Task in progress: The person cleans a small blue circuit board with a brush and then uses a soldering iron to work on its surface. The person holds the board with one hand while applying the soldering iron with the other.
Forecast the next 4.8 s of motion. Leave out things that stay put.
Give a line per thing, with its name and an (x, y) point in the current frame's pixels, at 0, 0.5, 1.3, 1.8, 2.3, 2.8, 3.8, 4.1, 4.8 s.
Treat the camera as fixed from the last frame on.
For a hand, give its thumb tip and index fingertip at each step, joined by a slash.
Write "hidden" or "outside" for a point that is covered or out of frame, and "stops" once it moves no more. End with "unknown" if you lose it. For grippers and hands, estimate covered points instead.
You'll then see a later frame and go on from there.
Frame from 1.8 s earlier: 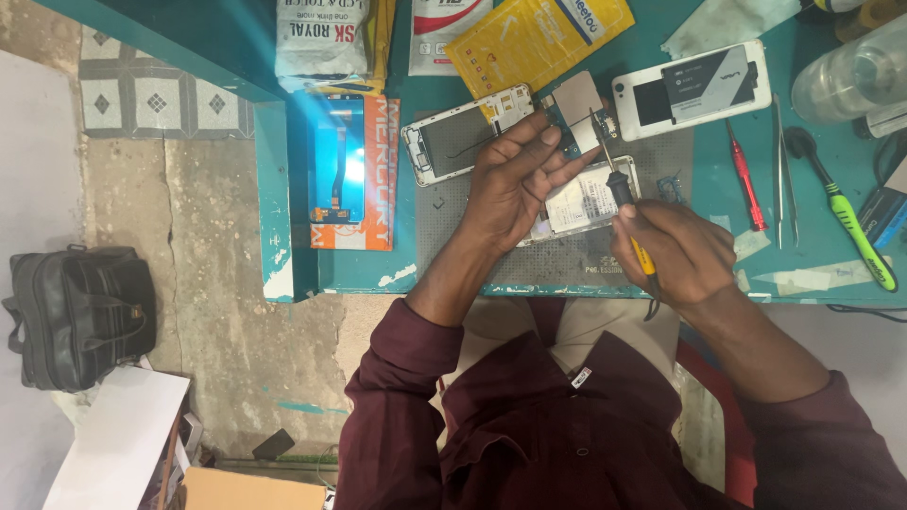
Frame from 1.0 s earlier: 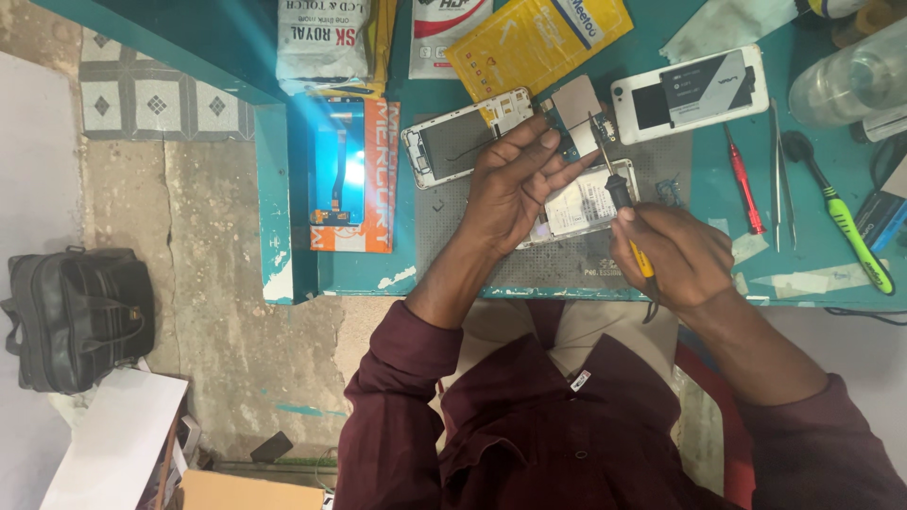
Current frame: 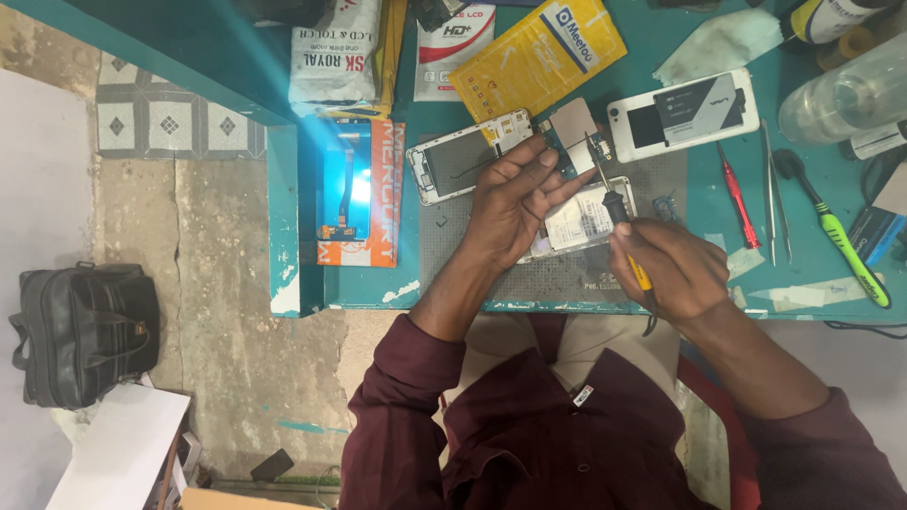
left hand: (549, 156)/(567, 141) (549, 157)/(570, 137) (549, 156)/(568, 138) (548, 159)/(570, 137) (552, 163)/(562, 139) (564, 172)/(571, 128) (562, 171)/(575, 133) (551, 163)/(561, 143) (547, 160)/(561, 136)

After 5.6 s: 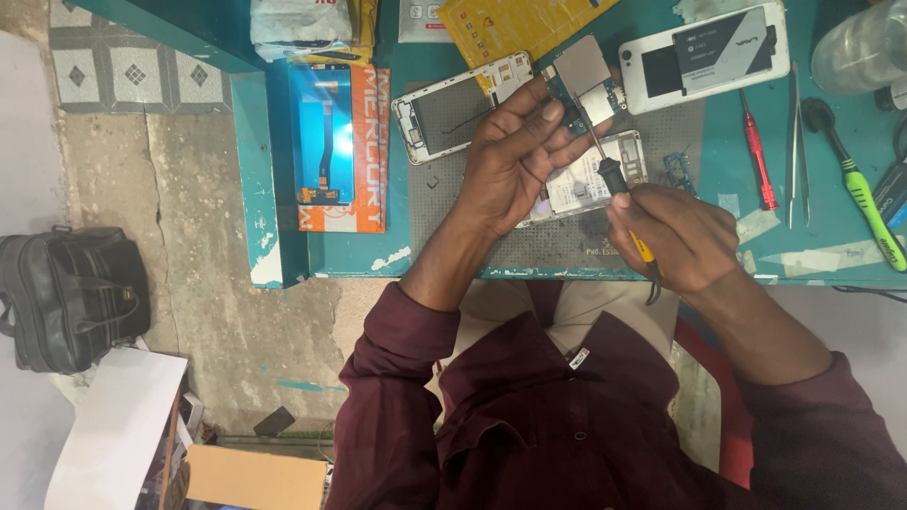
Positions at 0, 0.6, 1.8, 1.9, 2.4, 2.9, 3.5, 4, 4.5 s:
small blue circuit board with metal shields: (585, 84) (587, 82) (588, 83) (588, 83) (588, 84) (588, 85) (614, 65) (615, 66) (604, 65)
soldering iron with yellow and black handle: (618, 190) (619, 189) (620, 186) (621, 186) (623, 183) (628, 179) (652, 180) (659, 171) (652, 172)
left hand: (553, 109)/(578, 81) (554, 109)/(580, 86) (545, 109)/(579, 84) (545, 109)/(580, 82) (547, 112)/(580, 79) (550, 116)/(578, 85) (571, 80)/(584, 78) (572, 34)/(618, 39) (555, 56)/(595, 59)
right hand: (612, 207)/(617, 201) (612, 205)/(618, 199) (612, 202)/(620, 200) (613, 201)/(622, 199) (616, 198)/(624, 196) (620, 196)/(630, 188) (642, 194)/(654, 189) (650, 185)/(665, 177) (643, 195)/(655, 180)

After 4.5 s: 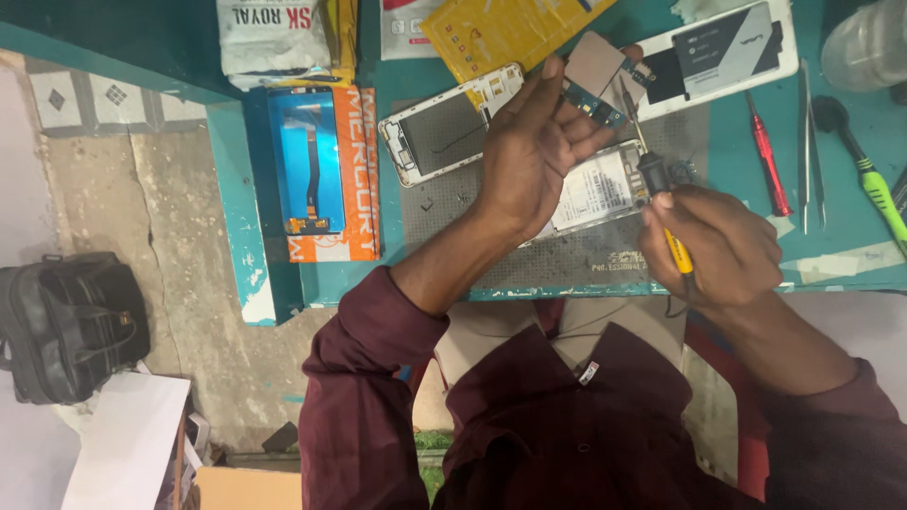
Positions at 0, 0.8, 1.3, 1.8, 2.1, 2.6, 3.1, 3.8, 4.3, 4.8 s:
small blue circuit board with metal shields: (602, 79) (614, 84) (617, 88) (617, 87) (618, 89) (619, 89) (618, 89) (606, 88) stops
left hand: (550, 73)/(592, 71) (548, 71)/(604, 68) (551, 70)/(608, 81) (553, 78)/(602, 83) (553, 76)/(582, 96) (557, 65)/(601, 86) (555, 74)/(610, 67) (562, 56)/(597, 84) (554, 62)/(590, 66) (559, 69)/(596, 65)
right hand: (650, 213)/(664, 200) (649, 215)/(664, 202) (652, 206)/(672, 203) (653, 208)/(672, 195) (649, 207)/(671, 199) (647, 209)/(669, 198) (646, 207)/(664, 197) (636, 210)/(649, 208) stops

